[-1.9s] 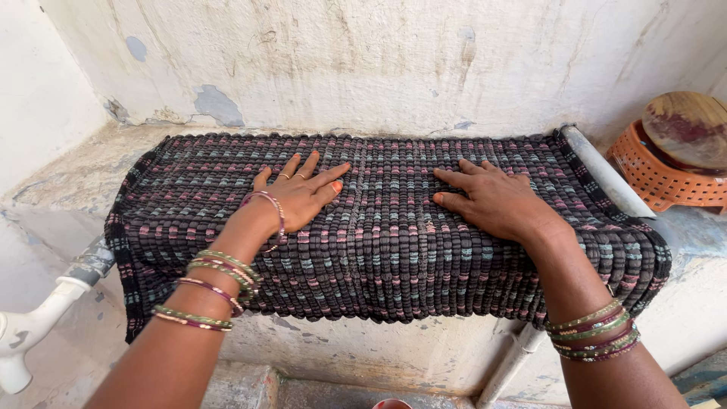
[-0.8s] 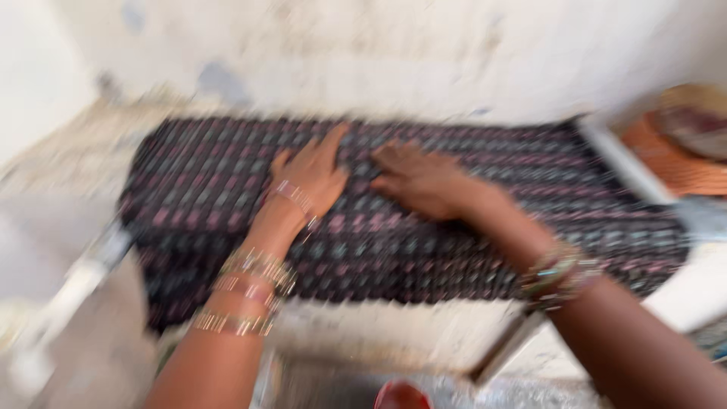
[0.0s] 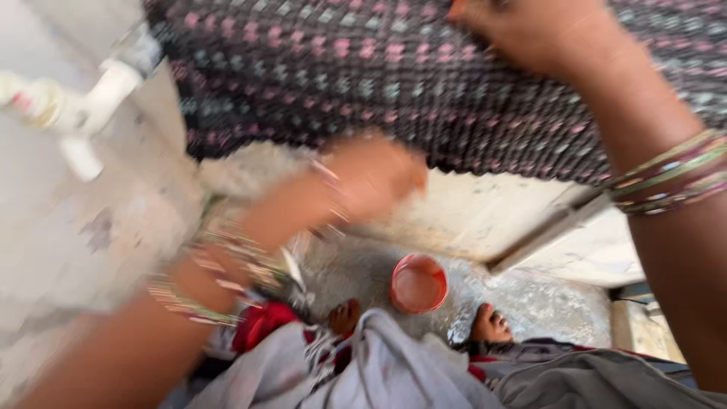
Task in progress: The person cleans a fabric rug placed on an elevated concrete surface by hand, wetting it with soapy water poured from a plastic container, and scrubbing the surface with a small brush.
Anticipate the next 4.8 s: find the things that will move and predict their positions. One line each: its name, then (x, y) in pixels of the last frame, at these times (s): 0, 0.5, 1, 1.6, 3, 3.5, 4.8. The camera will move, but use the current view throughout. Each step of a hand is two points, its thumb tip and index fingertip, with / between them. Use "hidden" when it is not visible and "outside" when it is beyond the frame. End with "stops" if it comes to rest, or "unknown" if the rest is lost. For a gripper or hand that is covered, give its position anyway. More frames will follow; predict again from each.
red-rimmed plastic paint container with yellow label: (418, 284) (418, 284) (409, 268) outside outside outside outside
left hand: (399, 200)/(404, 196) (406, 281)/(405, 270) (407, 278)/(456, 241) outside outside outside (545, 2)/outside
right hand: (468, 19)/(476, 13) (412, 78)/(418, 71) (472, 7)/outside (442, 39)/(437, 10) outside outside outside

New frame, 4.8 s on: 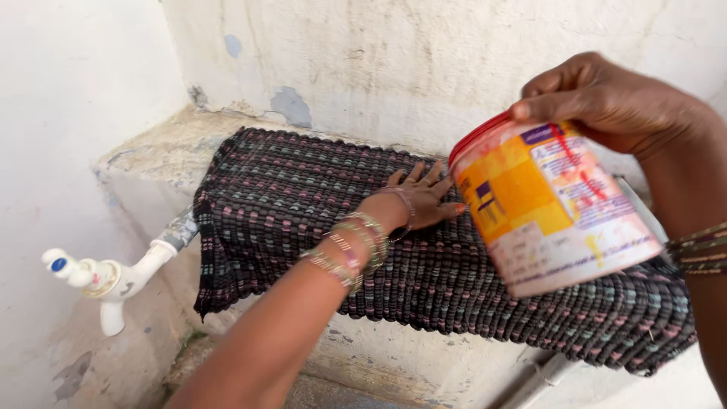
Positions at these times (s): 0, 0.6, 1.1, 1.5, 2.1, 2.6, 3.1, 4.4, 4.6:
red-rimmed plastic paint container with yellow label: (551, 204) (570, 160) (504, 190) (618, 174) (427, 100) (349, 96) (344, 78) (139, 63) (134, 68)
left hand: (459, 208)/(450, 178) (265, 151)/(249, 130) (399, 168)/(376, 145) (394, 189)/(393, 167) (365, 93)/(403, 105) (283, 57)/(318, 80) (274, 38)/(318, 70) (16, 9)/(99, 50) (14, 17)/(92, 55)
right hand: (516, 114)/(518, 134) (563, 78)/(576, 102) (483, 103)/(482, 118) (618, 83)/(622, 105) (461, 39)/(452, 56) (384, 209)/(387, 183) (400, 200)/(403, 176) (212, 168)/(220, 147) (202, 164)/(206, 143)

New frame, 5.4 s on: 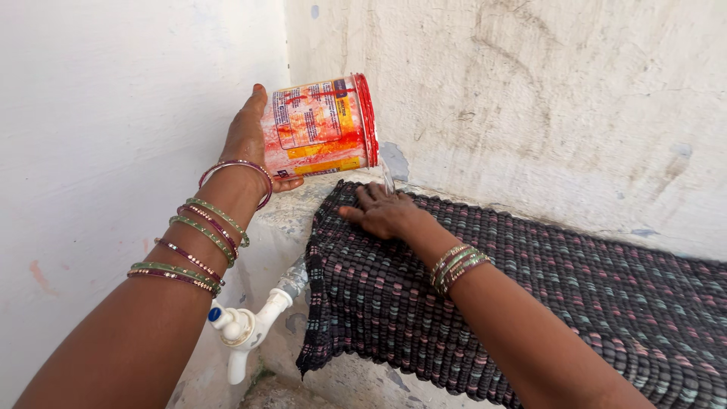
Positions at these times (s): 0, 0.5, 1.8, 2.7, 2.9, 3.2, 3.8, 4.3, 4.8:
red-rimmed plastic paint container with yellow label: (320, 127) (410, 126) (675, 193) (725, 262) outside outside (573, 247) (466, 226) (464, 230)
left hand: (256, 83)/(289, 111) (345, 76)/(374, 107) (610, 139)/(634, 171) (663, 193)/(677, 232) (686, 213)/(698, 250) (706, 219)/(715, 257) (510, 192)/(530, 219) (405, 179)/(428, 197) (403, 178)/(418, 196)
right hand: (343, 211)/(360, 187) (417, 222)/(429, 198) (643, 314)/(640, 279) outside outside/(699, 364) outside (583, 388)/(601, 325) (566, 357)/(551, 310) (486, 303)/(488, 272)

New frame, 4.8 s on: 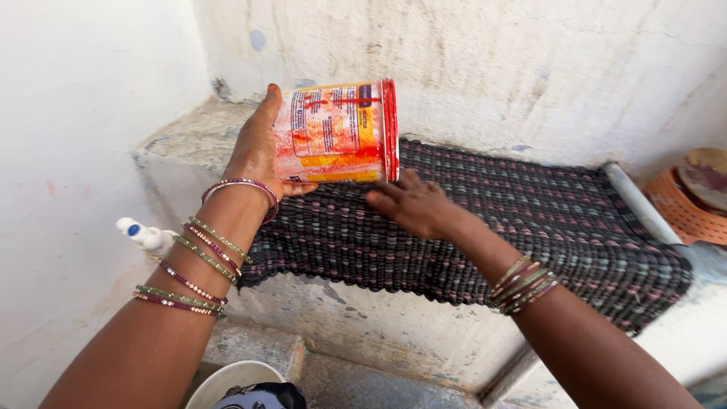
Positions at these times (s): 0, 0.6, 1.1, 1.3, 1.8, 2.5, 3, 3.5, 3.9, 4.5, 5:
red-rimmed plastic paint container with yellow label: (338, 133) (198, 111) (304, 79) (361, 79) (310, 135) (233, 370) (230, 408) hidden hidden hidden hidden
left hand: (271, 86)/(299, 109) (105, 43)/(138, 72) (271, 27)/outside (345, 44)/outside (240, 99)/(281, 120) (168, 363)/(215, 358) (199, 371)/(201, 369) (427, 217)/(426, 203) (495, 218)/(475, 187) (351, 153)/(337, 134) (545, 205)/(529, 178)
right hand: (373, 201)/(382, 179) (256, 196)/(265, 160) (276, 170)/(273, 151) (323, 158)/(332, 137) (526, 197)/(520, 185) (425, 241)/(422, 199) (436, 237)/(433, 204) (524, 223)/(518, 202) (536, 222)/(537, 200) (557, 225)/(557, 204) (564, 225)/(565, 205)

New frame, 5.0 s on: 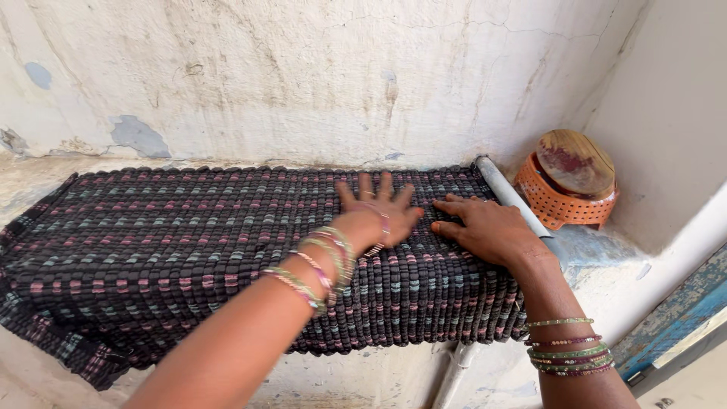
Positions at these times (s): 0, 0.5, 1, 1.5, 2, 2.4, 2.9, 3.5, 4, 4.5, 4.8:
oval wooden scrub brush: (575, 164) (575, 164) (575, 164) (575, 164) (575, 164) (575, 164) (575, 164) (562, 149) (460, 133) (376, 169) (358, 176)
left hand: (417, 208)/(401, 181) (361, 200)/(358, 177) (363, 202)/(363, 178) (364, 200)/(363, 180) (377, 214)/(371, 187) (339, 250)/(345, 227) (287, 226)/(270, 198) (399, 237)/(391, 211) (373, 225)/(360, 187) (303, 209)/(279, 183) (302, 211)/(280, 185)
right hand: (437, 227)/(438, 204) (430, 220)/(435, 199) (381, 208)/(391, 183) (408, 199)/(448, 172) (388, 227)/(399, 195) (389, 230)/(398, 200) (395, 227)/(401, 204) (530, 185)/(545, 146) (444, 156)/(447, 130) (370, 190)/(370, 163) (350, 194)/(352, 176)

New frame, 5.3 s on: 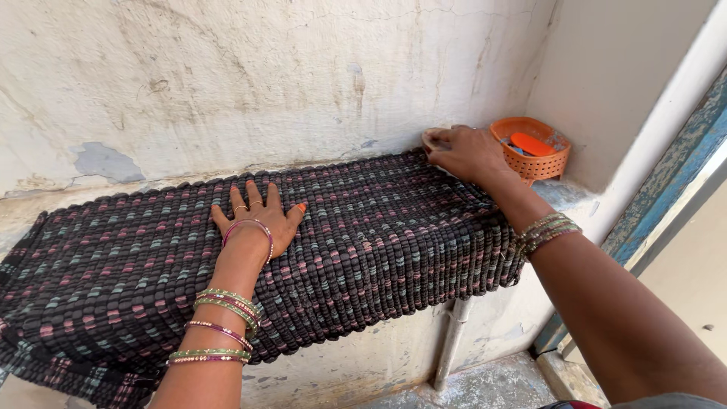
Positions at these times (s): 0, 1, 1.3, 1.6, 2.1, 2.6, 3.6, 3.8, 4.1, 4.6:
oval wooden scrub brush: (445, 142) (340, 175) (416, 152) (352, 182) (446, 161) (421, 174) (391, 174) (355, 195) (421, 163) (372, 167)
right hand: (421, 160)/(424, 139) (341, 201)/(332, 170) (405, 177)/(403, 147) (356, 207)/(353, 176) (427, 186)/(431, 152) (419, 199)/(416, 165) (394, 200)/(392, 170) (365, 219)/(353, 187) (423, 173)/(425, 151) (363, 192)/(361, 165)

